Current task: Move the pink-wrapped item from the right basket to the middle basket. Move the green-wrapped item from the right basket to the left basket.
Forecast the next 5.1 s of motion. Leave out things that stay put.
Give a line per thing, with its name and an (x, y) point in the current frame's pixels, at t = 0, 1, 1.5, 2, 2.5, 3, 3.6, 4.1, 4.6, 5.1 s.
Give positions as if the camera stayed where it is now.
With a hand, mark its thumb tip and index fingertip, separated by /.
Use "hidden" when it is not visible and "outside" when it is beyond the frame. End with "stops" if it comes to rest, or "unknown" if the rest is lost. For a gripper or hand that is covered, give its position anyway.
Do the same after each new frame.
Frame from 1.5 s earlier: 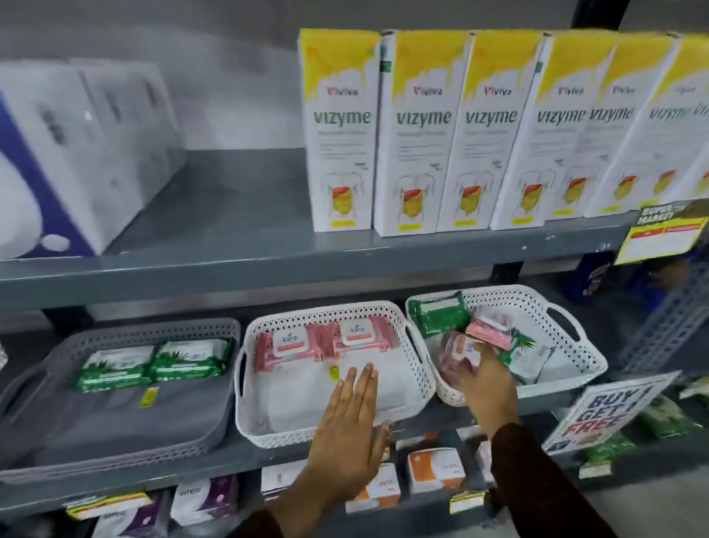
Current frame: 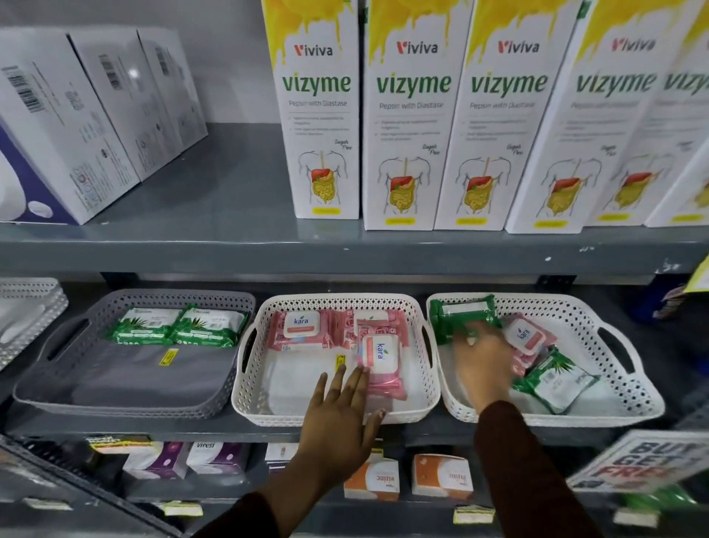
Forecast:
pink Kara wipes pack: (526, 342) (491, 353) (311, 343) (315, 356) stops
green and white wipes pack: (557, 382) (557, 382) (557, 382) (557, 382) (514, 377) (413, 314) (202, 344) (207, 353) stops
green and white wipes pack: (463, 317) (463, 317) (463, 317) (463, 317) (463, 317) (463, 317) (463, 317) (463, 317) (464, 321) (475, 369)
left hand: (381, 409)/(366, 365) (301, 407)/(282, 369) (293, 413)/(278, 372) (336, 409)/(327, 371) (410, 400)/(400, 357) (260, 398)/(241, 359) (143, 396)/(124, 365) (204, 390)/(182, 362) (294, 385)/(266, 355) (287, 393)/(252, 358)
right hand: (459, 338)/(460, 335) (474, 341)/(513, 333) (294, 354)/(308, 327) (447, 335)/(446, 330) (495, 387)/(520, 362) (392, 328)/(420, 300) (179, 354)/(201, 336) (278, 318)/(282, 308) (462, 341)/(447, 307) (474, 400)/(479, 358)

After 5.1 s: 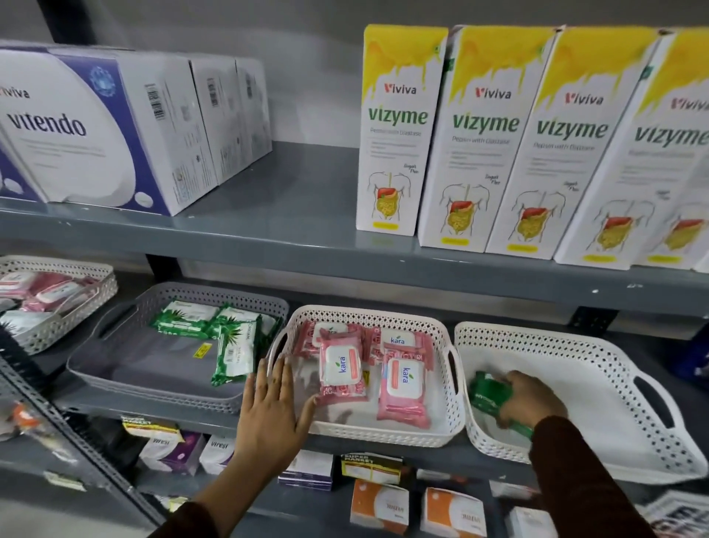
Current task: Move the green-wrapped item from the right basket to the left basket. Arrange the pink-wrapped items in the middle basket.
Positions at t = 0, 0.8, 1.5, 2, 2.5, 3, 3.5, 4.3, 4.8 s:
pink Kara wipes pack: (341, 367) (341, 367) (341, 367) (342, 363) (333, 364) (322, 371) (317, 368) (325, 372) (321, 373)
green and white wipes pack: (498, 402) (192, 358) (161, 361) stops
left hand: (313, 397)/(282, 360) (149, 396)/(139, 360) (271, 374)/(277, 358) (359, 364)/(310, 333) (318, 383)/(326, 342) (303, 379)/(324, 347) (371, 380)/(385, 367) (313, 384)/(334, 360) (239, 348)/(246, 336)
right hand: (497, 433)/(504, 391) (184, 352)/(187, 350) (370, 362)/(368, 357) (377, 382)/(403, 366) (359, 380)/(355, 364) (336, 386)/(335, 380) (378, 407)/(396, 377) (401, 402)/(404, 375) (338, 372)/(340, 357)

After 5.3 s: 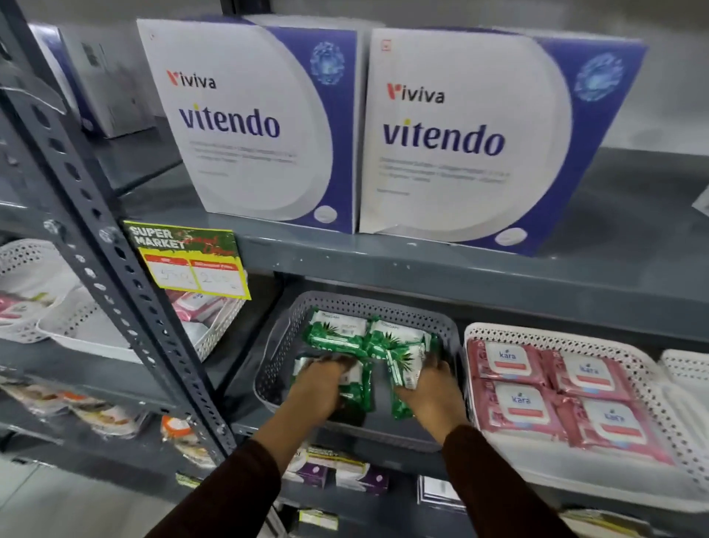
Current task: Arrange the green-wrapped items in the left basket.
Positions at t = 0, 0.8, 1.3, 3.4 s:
green and white wipes pack: (409, 373) (399, 380) (392, 382) (395, 372)
green and white wipes pack: (332, 382) (318, 374) (323, 367) (331, 362)
left hand: (331, 389)/(354, 356) (349, 397)/(359, 365) (337, 374)/(340, 347) (533, 427)/(535, 396)
right hand: (393, 389)/(425, 368) (406, 402)/(398, 374) (388, 398)/(382, 385) unknown

